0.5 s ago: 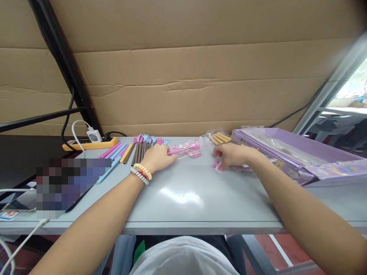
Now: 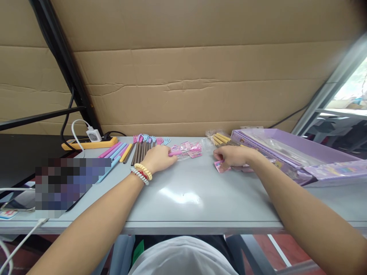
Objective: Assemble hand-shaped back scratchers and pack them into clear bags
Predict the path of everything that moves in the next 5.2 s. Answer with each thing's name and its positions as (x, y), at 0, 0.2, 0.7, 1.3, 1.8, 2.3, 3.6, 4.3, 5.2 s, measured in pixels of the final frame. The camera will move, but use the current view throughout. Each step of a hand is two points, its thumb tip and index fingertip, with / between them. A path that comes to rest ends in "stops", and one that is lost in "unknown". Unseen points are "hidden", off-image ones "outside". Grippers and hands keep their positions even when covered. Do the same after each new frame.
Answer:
small pink label card: (214, 157) (213, 156) (216, 155) (207, 156) (200, 158) (206, 148) (210, 144) hidden (217, 140)

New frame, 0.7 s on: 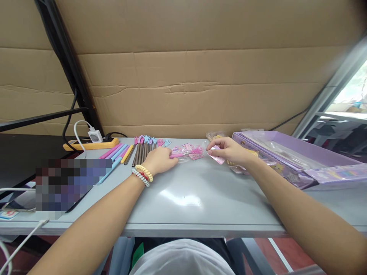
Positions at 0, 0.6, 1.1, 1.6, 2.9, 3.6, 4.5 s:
small pink label card: (217, 157) (208, 158) (201, 160) (207, 150) (211, 146) hidden (218, 142)
right hand: (208, 153)/(209, 154) (204, 152)/(205, 151) (202, 162)/(201, 164) (210, 149)/(216, 152) (210, 150)/(215, 153) (217, 149)/(220, 150) (216, 143)/(216, 144)

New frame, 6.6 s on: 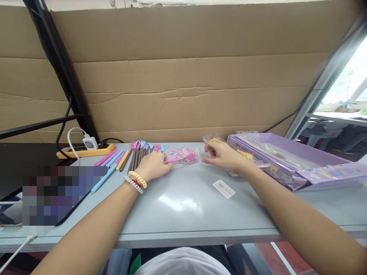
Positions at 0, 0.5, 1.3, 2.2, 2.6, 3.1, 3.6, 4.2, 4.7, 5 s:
pink back scratcher in clear bag: (180, 159) (179, 166) (174, 169) (163, 176) (159, 177) (156, 179) (157, 179) (156, 177) (154, 179) (153, 179)
small pink label card: (224, 189) (224, 189) (216, 182) (211, 169) (214, 149) (214, 154) (214, 160) (208, 165) (210, 155) (215, 150)
left hand: (169, 163)/(164, 167) (177, 165)/(164, 175) (177, 152)/(171, 156) (204, 165)/(201, 162) (201, 168)/(201, 157) (204, 163)/(203, 158) (202, 160)/(206, 154) (202, 157)/(205, 158) (206, 154)/(206, 159) (203, 153)/(203, 149)
right hand: (204, 158)/(208, 153) (213, 154)/(214, 149) (218, 184)/(217, 179) (214, 175)/(213, 172) (214, 150)/(211, 152) (215, 153)/(211, 152) (212, 159)/(208, 154) (210, 164)/(217, 164) (211, 156)/(215, 157) (210, 146)/(215, 149)

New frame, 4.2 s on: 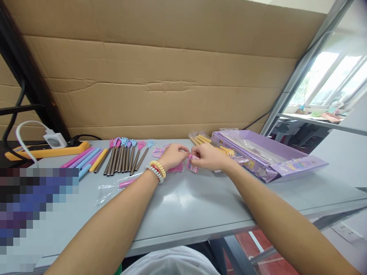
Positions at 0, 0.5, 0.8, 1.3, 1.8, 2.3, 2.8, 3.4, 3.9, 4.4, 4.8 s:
small pink label card: (193, 163) (195, 153) (200, 148) (193, 149) (192, 150) (194, 145) (192, 149) (192, 155) (192, 158) (191, 161) (190, 162)
left hand: (187, 156)/(190, 156) (191, 152)/(191, 158) (188, 151)/(188, 147) (186, 151)/(187, 145) (188, 150)/(190, 146) (186, 151)/(189, 146) (187, 151)/(189, 145) (188, 149)/(189, 148) stops
right hand: (194, 162)/(201, 162) (195, 154)/(200, 155) (195, 144)/(199, 147) (192, 152)/(196, 151) (191, 152)/(195, 153) (192, 147)/(196, 148) (191, 151)/(197, 151) (192, 159)/(196, 152) (191, 160)/(194, 152) (191, 158)/(192, 157) (190, 151)/(194, 154)

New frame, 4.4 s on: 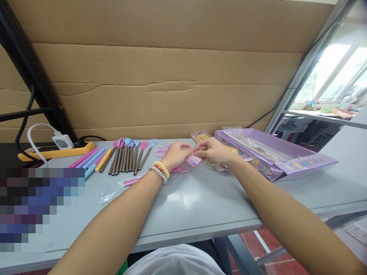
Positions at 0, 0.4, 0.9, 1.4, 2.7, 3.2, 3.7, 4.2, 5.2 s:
pink back scratcher in clear bag: (136, 180) (136, 180) (137, 180) (137, 179) (140, 179) (174, 165) (181, 161) (181, 159) (176, 139)
small pink label card: (194, 160) (193, 161) (194, 158) (194, 160) (193, 159) (199, 151) (205, 143) (200, 138) (180, 103)
left hand: (195, 150)/(193, 151) (193, 152)/(192, 148) (193, 151)/(193, 152) (189, 158)/(193, 158) (191, 154)/(192, 155) (144, 141)/(153, 142) (138, 178)/(148, 172) (164, 171)/(160, 175) (175, 163)/(172, 155)
right hand: (193, 156)/(194, 156) (192, 150)/(197, 153) (193, 152)/(197, 155) (195, 152)/(198, 156) (192, 161)/(198, 164) (198, 149)/(203, 153) (207, 142)/(209, 146) (201, 137)/(205, 142) (172, 166)/(179, 167)

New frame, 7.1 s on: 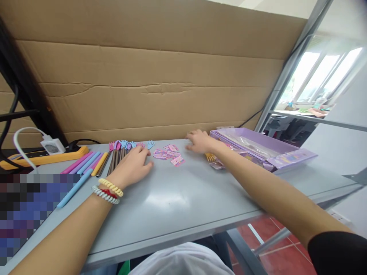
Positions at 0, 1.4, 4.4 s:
blue-headed metal back scratcher: (147, 154) (147, 154) (172, 164)
left hand: (152, 161)/(150, 158) (142, 161)/(137, 164) unknown
right hand: (186, 147)/(186, 140) (174, 177)/(172, 169) (172, 175)/(164, 156)

